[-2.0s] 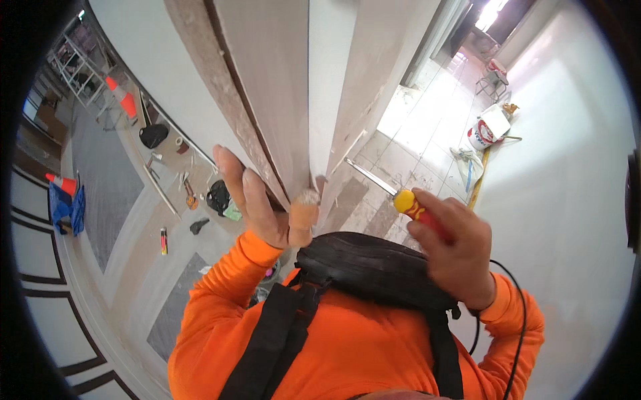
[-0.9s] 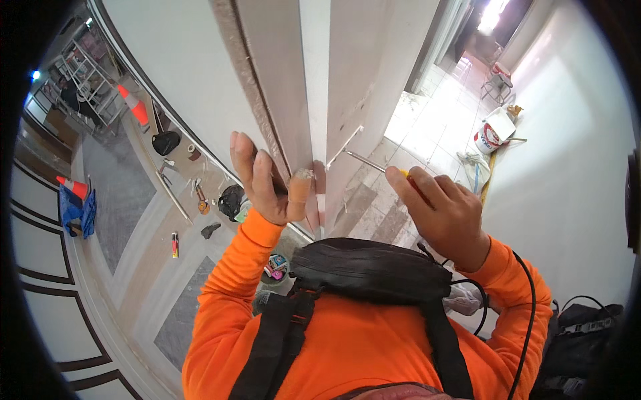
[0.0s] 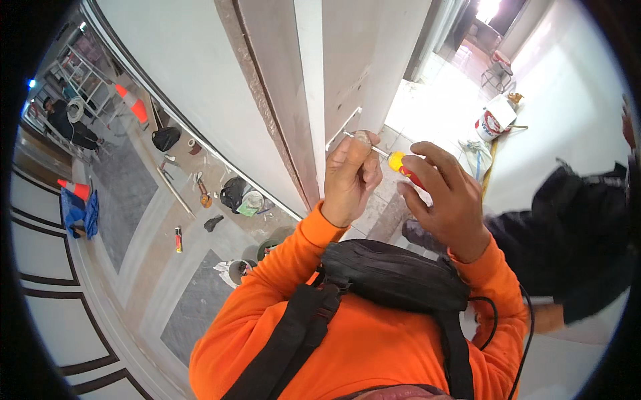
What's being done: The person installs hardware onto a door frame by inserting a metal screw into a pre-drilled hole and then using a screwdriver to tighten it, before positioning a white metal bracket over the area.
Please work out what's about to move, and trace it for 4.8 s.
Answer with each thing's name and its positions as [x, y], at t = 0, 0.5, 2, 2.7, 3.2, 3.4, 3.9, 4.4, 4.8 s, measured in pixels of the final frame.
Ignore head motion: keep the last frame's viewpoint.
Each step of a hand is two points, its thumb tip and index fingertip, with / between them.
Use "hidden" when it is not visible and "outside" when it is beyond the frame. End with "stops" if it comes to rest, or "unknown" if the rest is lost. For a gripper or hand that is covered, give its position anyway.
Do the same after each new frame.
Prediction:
red and yellow screwdriver: [398, 162] [401, 174] [392, 167] [434, 155] [430, 185] [426, 178] [366, 159] [367, 144] [359, 252]
left hand: [357, 140]/[375, 138] [374, 157]/[391, 166] [276, 162]/[217, 131] [311, 156]/[248, 143] [325, 135]/[243, 137] [293, 155]/[234, 145] [324, 179]/[305, 154] [333, 174]/[302, 147] [353, 255]/[362, 246]
right hand: [411, 180]/[412, 163] [414, 191]/[408, 162] [407, 188]/[403, 155] [422, 172]/[420, 163] [420, 197]/[420, 191] [421, 190]/[419, 182] [373, 175]/[367, 151] [373, 164]/[370, 136] [365, 254]/[360, 245]

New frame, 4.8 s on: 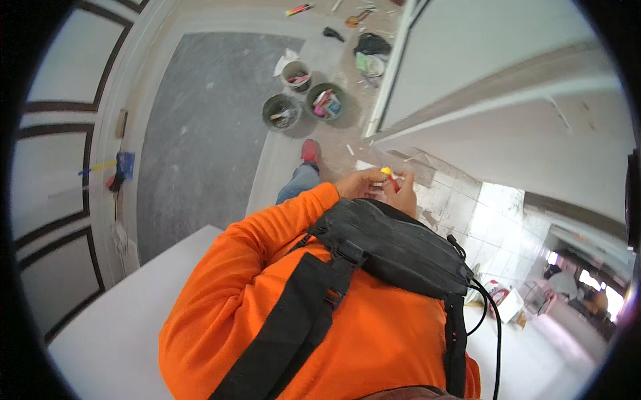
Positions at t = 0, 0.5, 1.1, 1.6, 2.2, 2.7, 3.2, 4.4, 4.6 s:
red and yellow screwdriver: [388, 174] [285, 169] [259, 179] [265, 180] [344, 78] [428, 122] [451, 128] [481, 113] [480, 110]
narrow white bracket cover: [350, 150] [350, 150] [350, 153] [334, 135] [395, 83] [463, 113] [482, 116] [514, 98] [513, 92]
left hand: [385, 167]/[394, 175] [290, 170]/[283, 172] [271, 180]/[266, 181] [275, 181]/[271, 181] [367, 87]/[376, 73] [453, 103]/[453, 105] [474, 110]/[469, 113] [511, 96]/[501, 89] [509, 89]/[499, 84]
right hand: [387, 181]/[393, 173] [351, 156]/[351, 157] [354, 158]/[356, 158] [334, 140]/[337, 138] [400, 99]/[407, 84] [477, 142]/[491, 134] [502, 143]/[507, 133] [526, 129]/[535, 126] [527, 123]/[535, 118]

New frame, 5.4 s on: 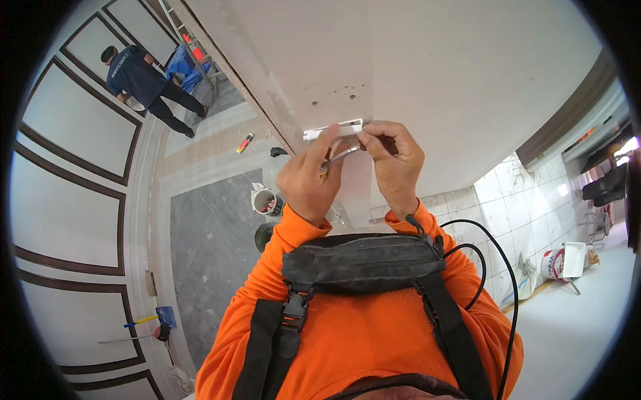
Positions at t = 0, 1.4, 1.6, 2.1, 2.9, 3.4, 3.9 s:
red and yellow screwdriver: [325, 167] [309, 169] [313, 169] [312, 168] [336, 146] [342, 151] [347, 160]
left hand: [337, 151]/[332, 131] [321, 142]/[315, 134] [324, 145]/[317, 135] [322, 149]/[321, 131] [339, 141]/[337, 127] [343, 145]/[341, 126] [339, 153]/[342, 130]
right hand: [362, 136]/[368, 130] [354, 138]/[359, 135] [357, 139]/[362, 137] [356, 149]/[360, 143] [386, 124]/[390, 121] [376, 118]/[383, 102] [383, 127]/[379, 103]

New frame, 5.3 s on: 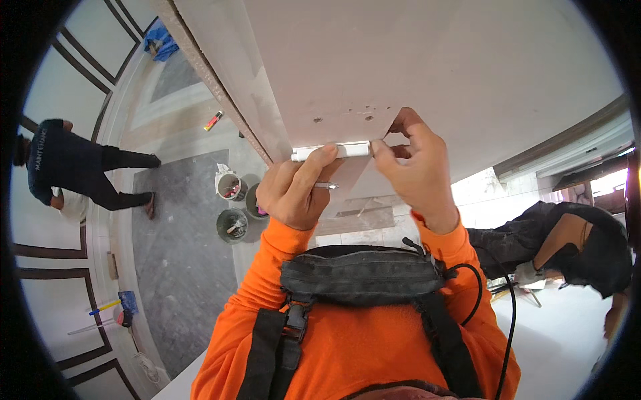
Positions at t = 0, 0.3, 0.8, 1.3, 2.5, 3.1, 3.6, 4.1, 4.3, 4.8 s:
red and yellow screwdriver: [320, 185] [305, 183] [291, 189] [307, 191] [305, 192] [288, 197] [270, 179] [274, 184] [276, 205] [274, 205]
narrow white bracket cover: [334, 152] [330, 150] [329, 151] [325, 149] [325, 150] [320, 150] [302, 150] [302, 150] [302, 150] [308, 154]
left hand: [325, 160]/[322, 147] [316, 156]/[312, 146] [310, 157]/[306, 150] [321, 160]/[318, 147] [314, 157]/[315, 146] [311, 169]/[301, 155] [305, 170]/[291, 158] [306, 179]/[298, 167] [299, 202]/[295, 195] [294, 208]/[293, 202]
right hand: [374, 142]/[378, 120] [364, 159]/[360, 157] [343, 155]/[336, 158] [342, 157]/[340, 159] [356, 159]/[358, 162] [413, 187]/[468, 145] [336, 164]/[339, 160] [360, 169]/[371, 169] [354, 166]/[352, 173] [363, 151]/[340, 168]

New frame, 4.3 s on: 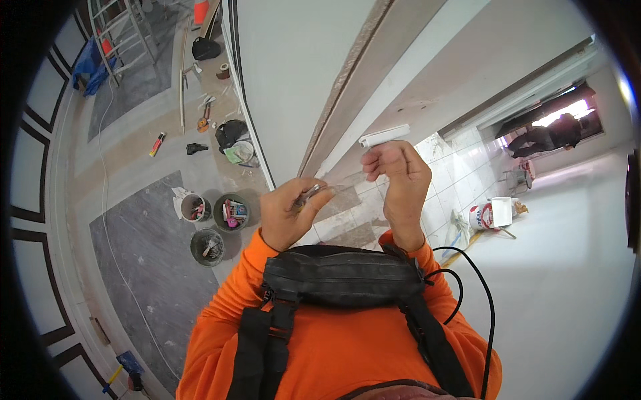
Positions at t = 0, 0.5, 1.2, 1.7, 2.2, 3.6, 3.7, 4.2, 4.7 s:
red and yellow screwdriver: [301, 201] [290, 204] [295, 215] [278, 226] [291, 192] [291, 182] [301, 188] [280, 218] [268, 285]
left hand: [324, 192]/[318, 187] [314, 200]/[309, 195] [317, 210]/[312, 205] [295, 223]/[290, 219] [313, 181]/[304, 154] [307, 160]/[296, 135] [316, 160]/[306, 135] [298, 204]/[288, 190] [277, 281]/[270, 287]
right hand: [384, 147]/[377, 154] [392, 133]/[370, 151] [406, 132]/[384, 148] [393, 141]/[372, 153] [400, 137]/[397, 125] [376, 163]/[374, 131] [375, 165]/[373, 133] [357, 119]/[335, 134] [325, 166]/[313, 176]

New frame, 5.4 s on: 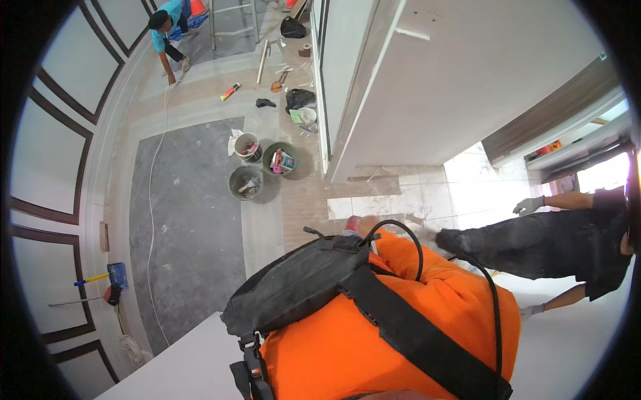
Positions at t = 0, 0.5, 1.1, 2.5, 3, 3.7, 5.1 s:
red and yellow screwdriver: hidden hidden [262, 208] [279, 166] stops
left hand: [274, 298]/[274, 303] [259, 278]/[259, 282] [252, 235]/[252, 240] [273, 210]/[276, 214] [254, 233]/[258, 227] [254, 235]/[252, 237] [259, 227]/[262, 232]
right hand: [359, 221]/[362, 224] [327, 155]/[326, 157] [262, 213]/[267, 216] [250, 194]/[251, 196] [266, 226]/[262, 226] [267, 226]/[266, 226] [259, 225]/[260, 226]

